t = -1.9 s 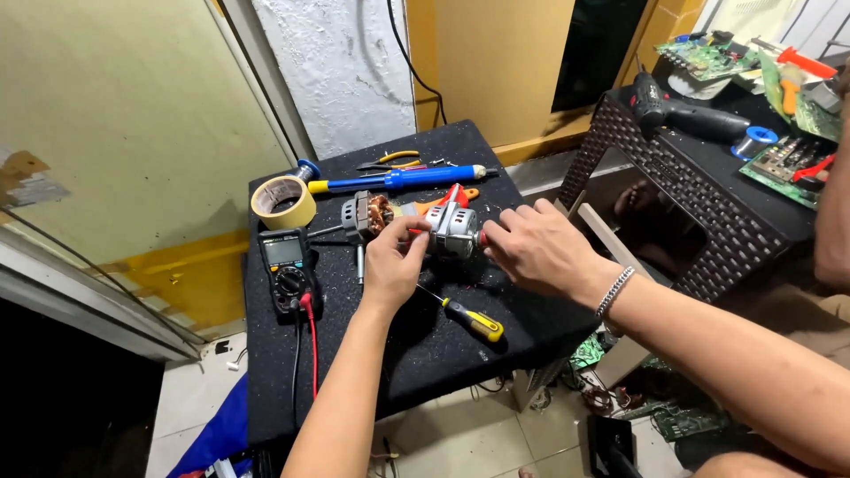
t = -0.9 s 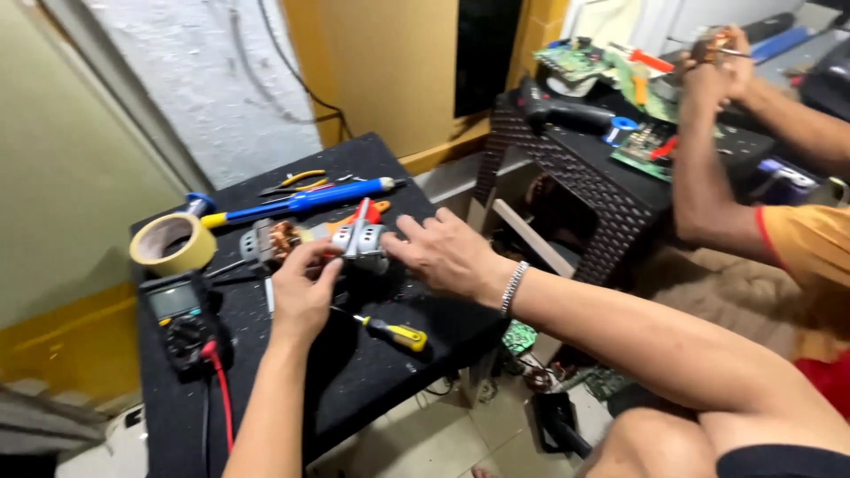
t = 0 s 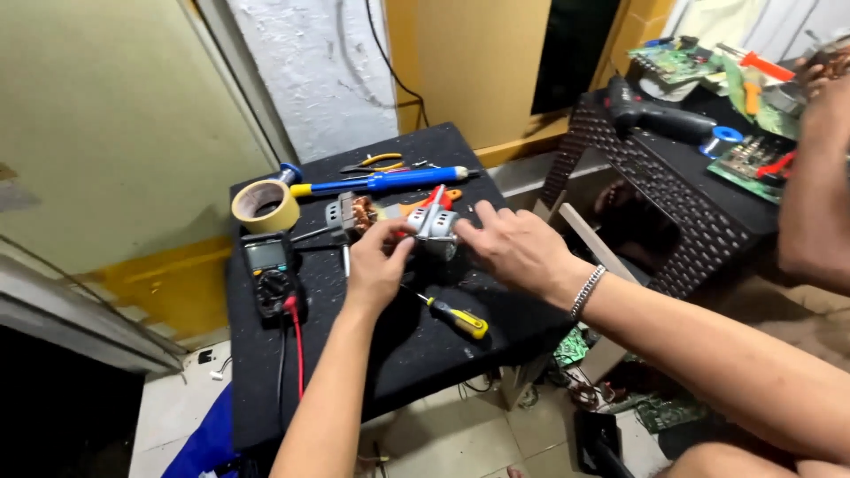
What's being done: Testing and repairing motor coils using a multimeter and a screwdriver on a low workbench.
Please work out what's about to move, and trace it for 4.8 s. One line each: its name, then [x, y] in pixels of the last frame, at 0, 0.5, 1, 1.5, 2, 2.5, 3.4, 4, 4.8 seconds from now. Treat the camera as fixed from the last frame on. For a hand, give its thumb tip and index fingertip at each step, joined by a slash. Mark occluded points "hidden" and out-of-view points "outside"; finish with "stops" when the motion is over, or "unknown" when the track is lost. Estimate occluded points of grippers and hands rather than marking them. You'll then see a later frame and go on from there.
small metal screw: hidden hidden hidden hidden hidden hidden [422, 221] [408, 214] [403, 202]
left hand: [409, 241]/[412, 232] [410, 240]/[414, 231] [411, 239]/[415, 229] [409, 237]/[407, 231] [414, 230]/[412, 222] [418, 235]/[415, 231] [426, 228]/[421, 219] [405, 217]/[404, 208] [394, 204]/[392, 197]
right hand: [478, 240]/[474, 223] [465, 241]/[476, 223] [470, 243]/[475, 230] [466, 242]/[458, 225] [469, 274]/[468, 267] [436, 249]/[437, 229] [436, 220]/[424, 217] [421, 216]/[410, 206] [408, 188]/[420, 223]

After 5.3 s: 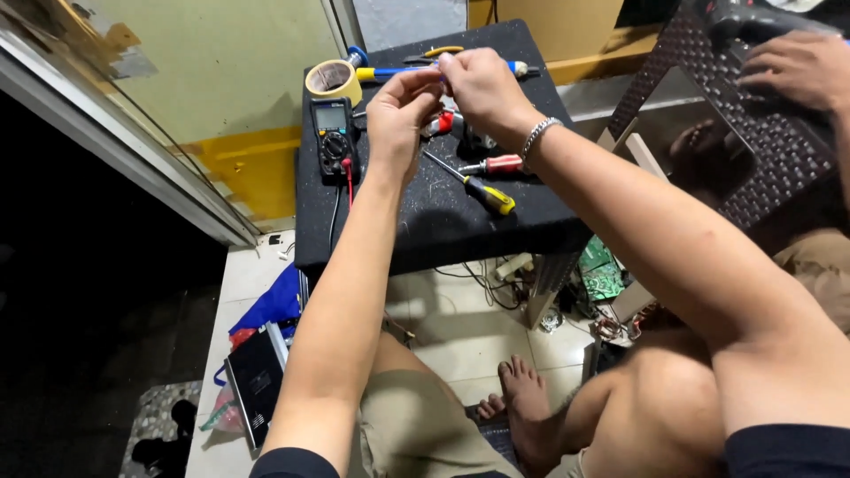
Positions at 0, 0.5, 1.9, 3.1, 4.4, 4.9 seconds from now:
silver motor with vented housing: [473, 134] [473, 134] [480, 117] stops
screwdriver with American flag handle: [499, 165] [499, 165] [499, 165] [530, 105] stops
left hand: [433, 91]/[438, 73] [429, 90]/[428, 64] [494, 130]/[478, 85] [495, 119]/[476, 84] [492, 128]/[477, 90] [492, 127]/[477, 89]
right hand: [446, 60]/[456, 100] [457, 62]/[467, 100] [524, 81]/[531, 93] [543, 112]/[534, 109] [538, 116]/[537, 95] [538, 105]/[536, 105]

